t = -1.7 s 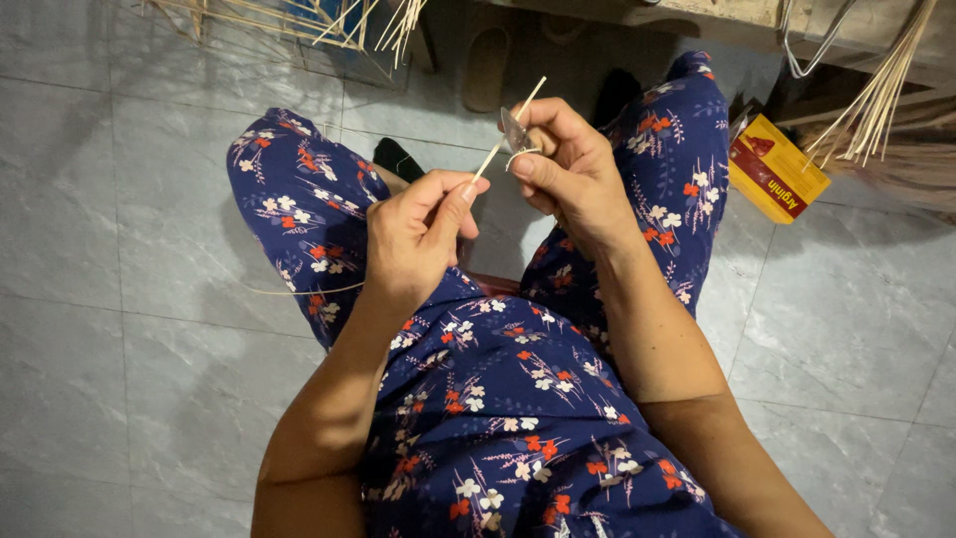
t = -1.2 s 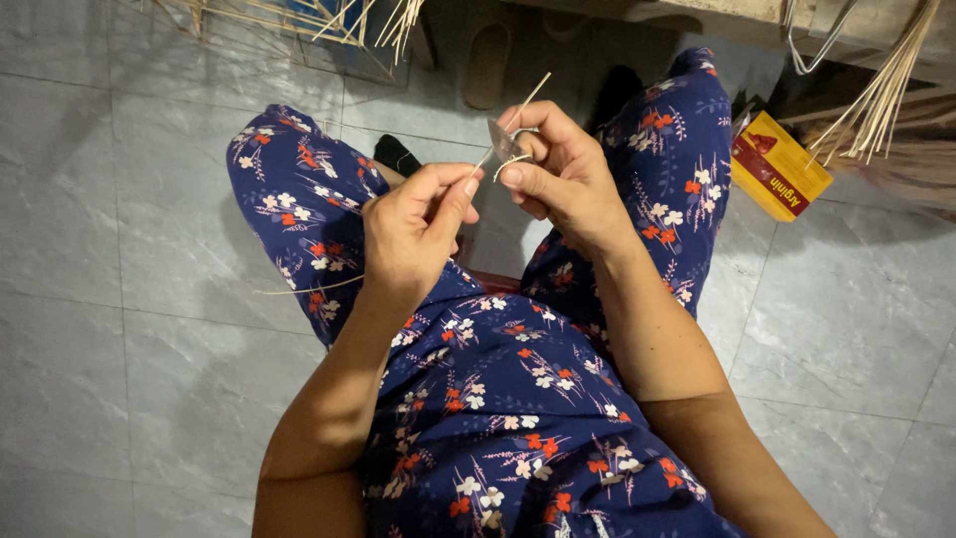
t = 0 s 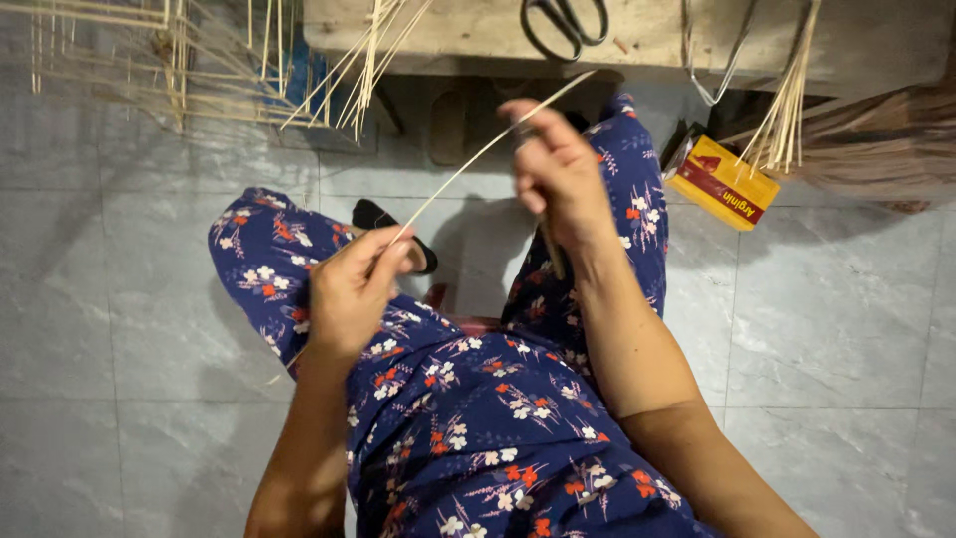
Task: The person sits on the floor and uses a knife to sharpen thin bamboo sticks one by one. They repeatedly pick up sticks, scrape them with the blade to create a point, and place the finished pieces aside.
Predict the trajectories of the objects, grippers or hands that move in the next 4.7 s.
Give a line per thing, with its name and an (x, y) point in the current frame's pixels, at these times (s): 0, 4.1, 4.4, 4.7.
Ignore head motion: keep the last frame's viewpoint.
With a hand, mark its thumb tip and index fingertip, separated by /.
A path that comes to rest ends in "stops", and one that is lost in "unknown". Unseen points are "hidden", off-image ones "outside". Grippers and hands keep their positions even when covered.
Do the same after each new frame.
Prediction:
knife with wooden handle: (538, 187) (562, 165) (550, 160) (552, 181)
thin bamboo stick: hidden hidden outside (682, 113)
right hand: (523, 154)/(513, 111) (554, 114)/(543, 99) (542, 108)/(527, 108) (542, 124)/(545, 122)

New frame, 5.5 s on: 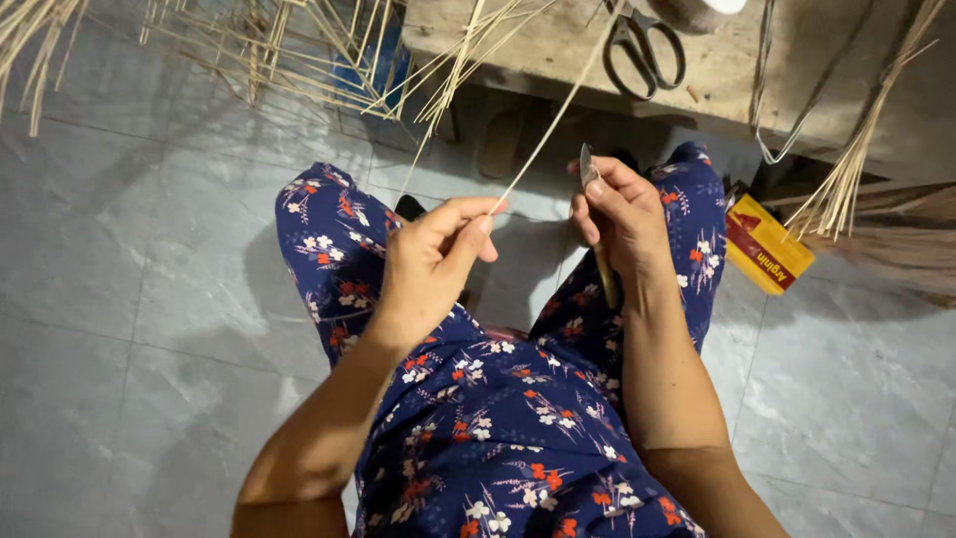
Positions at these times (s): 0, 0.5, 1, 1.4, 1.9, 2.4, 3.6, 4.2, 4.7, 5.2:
knife with wooden handle: (596, 221) (555, 223) (601, 205) (636, 186) (659, 199) (646, 213) (783, 54) (779, 29) stops
black-handled scissors: (633, 27) (633, 27) (633, 27) (633, 27) (633, 27) (633, 27) (633, 27) (644, 20) (709, 84) (740, 108)
thin bamboo stick: (505, 196) (511, 235) (501, 254) (494, 259) (484, 252) (459, 241) (550, 116) (529, 101) (525, 106) (529, 142)
left hand: (492, 217)/(504, 197) (500, 251)/(507, 233) (471, 278)/(481, 269) (437, 299)/(445, 290) (420, 293)/(427, 284) (410, 278)/(419, 270) (539, 128)/(547, 123) (524, 109)/(533, 105) (519, 115)/(530, 113) (531, 146)/(542, 147)
right hand: (589, 178)/(574, 160) (547, 220)/(537, 196) (593, 194)/(587, 171) (634, 168)/(629, 151) (670, 154)/(665, 132) (645, 170)/(646, 122) (806, 14)/outside (659, 65)/(674, 36) (724, 121)/(738, 74) (729, 152)/(721, 111)

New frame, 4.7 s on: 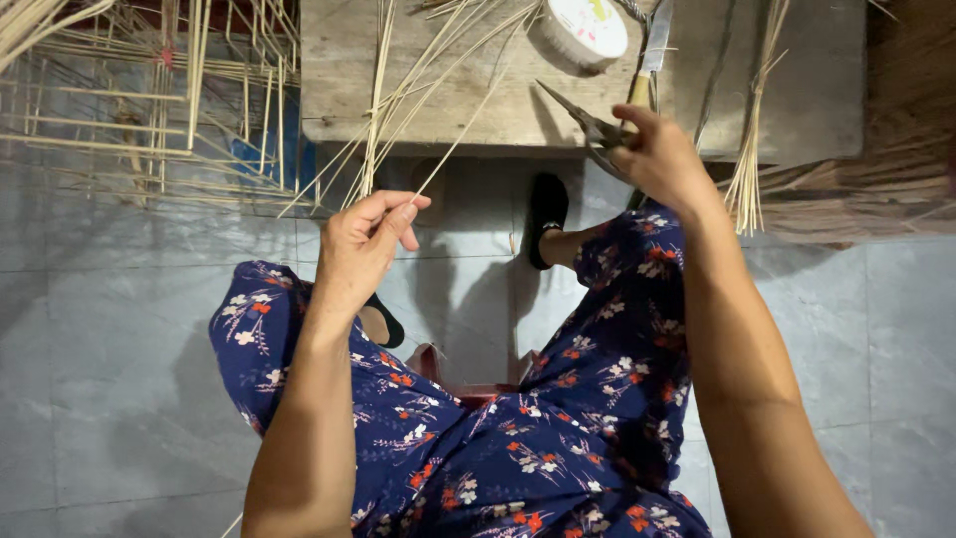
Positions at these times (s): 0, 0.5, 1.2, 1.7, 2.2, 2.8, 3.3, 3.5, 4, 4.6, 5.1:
knife with wooden handle: (648, 63) (648, 63) (648, 63) (648, 63) (642, 59) (564, 120) (538, 170) (487, 218) (509, 186) (449, 267) (442, 260)
black-handled scissors: (595, 129) (618, 173) (589, 131) (548, 70) (553, 85) stops
thin bamboo stick: (415, 196) (429, 230) (405, 216) (410, 219) (408, 215) (405, 223) (401, 267) (389, 268) (363, 307) (414, 275) (409, 281)
left hand: (411, 207)/(423, 201) (431, 234)/(444, 231) (405, 221)/(421, 205) (413, 225)/(423, 208) (413, 214)/(423, 209) (417, 208)/(426, 203) (410, 270)/(420, 260) (398, 271)/(406, 261) (366, 303)/(372, 296) (414, 275)/(419, 266) (406, 288)/(410, 281)
right hand: (618, 160)/(620, 112) (622, 215)/(608, 169) (588, 154)/(604, 123) (560, 109)/(569, 68) (628, 79)/(645, 59) (569, 148)/(567, 128) (534, 179)/(527, 134) (505, 236)/(479, 177) (516, 208)/(496, 140) (460, 275)/(432, 230) (456, 273)/(433, 241)

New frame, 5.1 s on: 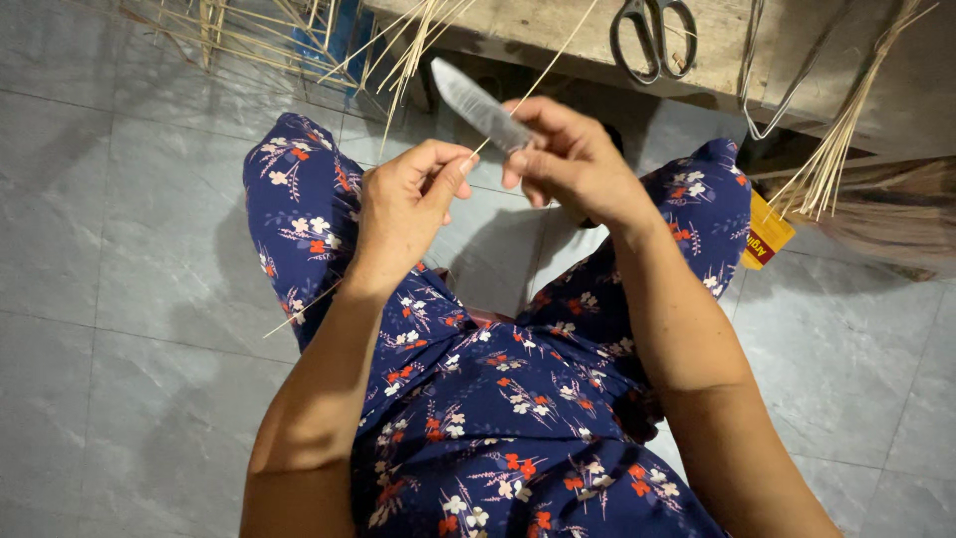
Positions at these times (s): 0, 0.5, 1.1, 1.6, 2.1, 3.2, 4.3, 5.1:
knife with wooden handle: (511, 138) (514, 147) (526, 129) (544, 109) (554, 108) (542, 114) (532, 123) (530, 118)
thin bamboo stick: (471, 157) (471, 158) (475, 156) (474, 160) (475, 163) (466, 169) (479, 152) (488, 145)
left hand: (467, 162)/(471, 158) (468, 161)/(473, 158) (472, 162)/(480, 150) (469, 164)/(474, 161) (471, 167)/(477, 163) (464, 169)/(470, 169) (471, 159)/(482, 152) (477, 155)/(490, 149)
right hand: (518, 162)/(502, 123) (531, 176)/(508, 118) (538, 152)/(517, 105) (545, 128)/(533, 84) (549, 123)/(537, 86) (549, 131)/(536, 82) (540, 147)/(523, 84) (535, 137)/(530, 73)

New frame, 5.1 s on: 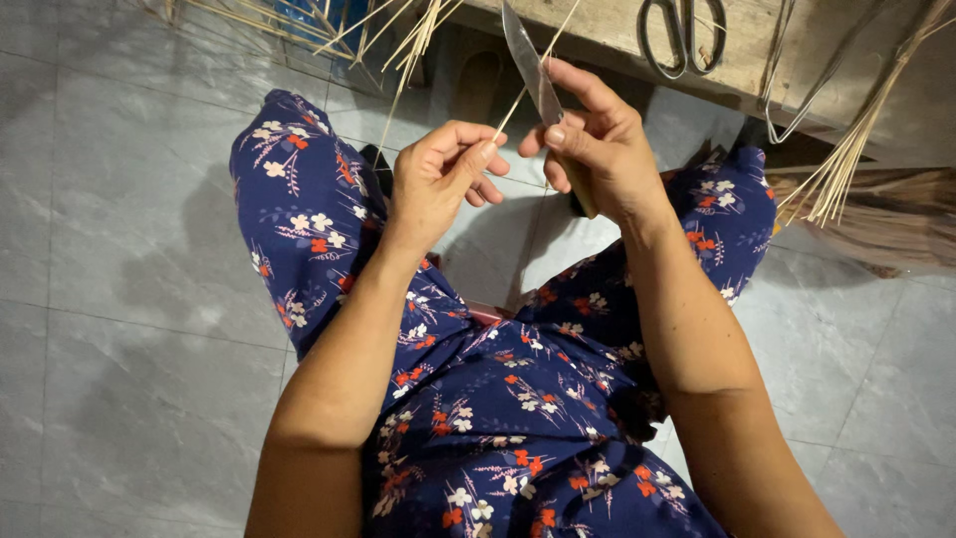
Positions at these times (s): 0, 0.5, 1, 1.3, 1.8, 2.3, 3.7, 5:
knife with wooden handle: (550, 111) (513, 216) (542, 119) (541, 138) (620, 122) (563, 118) (566, 112) (577, 101)
thin bamboo stick: (497, 134) (483, 107) (517, 97) (532, 79) (576, 82) (527, 96) (526, 124) (532, 115)
left hand: (486, 145)/(499, 139) (473, 126)/(482, 120) (493, 138)/(496, 129) (494, 128)/(496, 125) (443, 130)/(435, 132) (507, 140)/(510, 121) (495, 178)/(511, 188) (541, 127)/(531, 105)
right hand: (550, 131)/(547, 62) (525, 232)/(486, 199) (551, 140)/(535, 67) (549, 145)/(522, 96) (626, 124)/(608, 60) (567, 130)/(550, 74) (564, 131)/(556, 81) (577, 121)/(573, 68)

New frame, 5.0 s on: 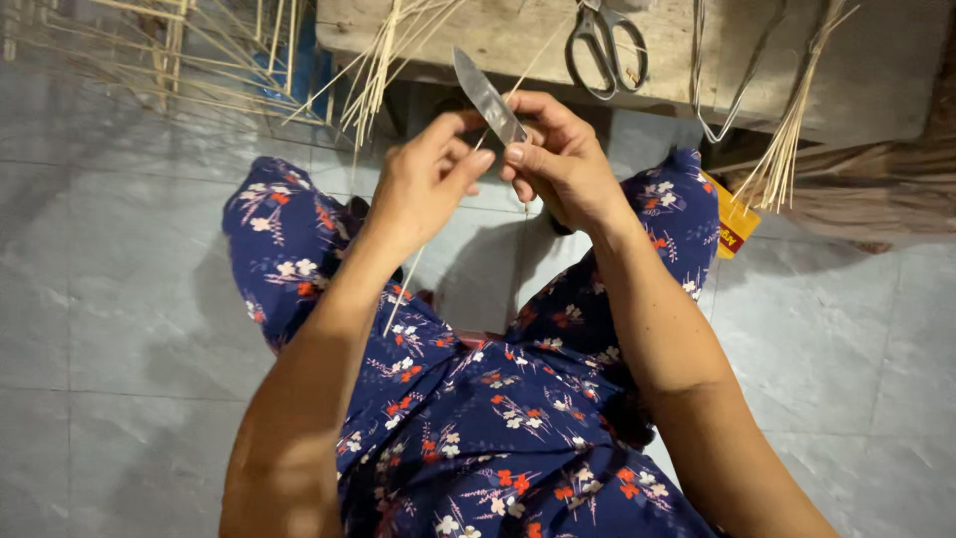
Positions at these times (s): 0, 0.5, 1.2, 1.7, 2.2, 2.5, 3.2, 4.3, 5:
knife with wooden handle: (511, 131) (595, 75) (623, 163) (714, 145) (769, 152) (774, 155) (574, 178) (614, 141) (587, 166)
thin bamboo stick: (475, 149) (501, 119) (613, 135) (540, 178) (476, 191) (453, 193) (506, 134) (484, 12) outside
left hand: (485, 159)/(473, 140) (489, 126)/(496, 125) (557, 156)/(558, 158) (507, 187)/(513, 185) (440, 199)/(452, 194) (424, 199)/(435, 195) (493, 145)/(495, 136) (448, 52)/(443, 46) (447, 15)/outside
right hand: (513, 149)/(502, 103) (592, 90)/(600, 39) (620, 175)/(625, 120) (711, 159)/(728, 111) (763, 162)/(787, 116) (771, 163)/(796, 119) (573, 195)/(571, 128) (614, 152)/(621, 107) (586, 170)/(577, 137)

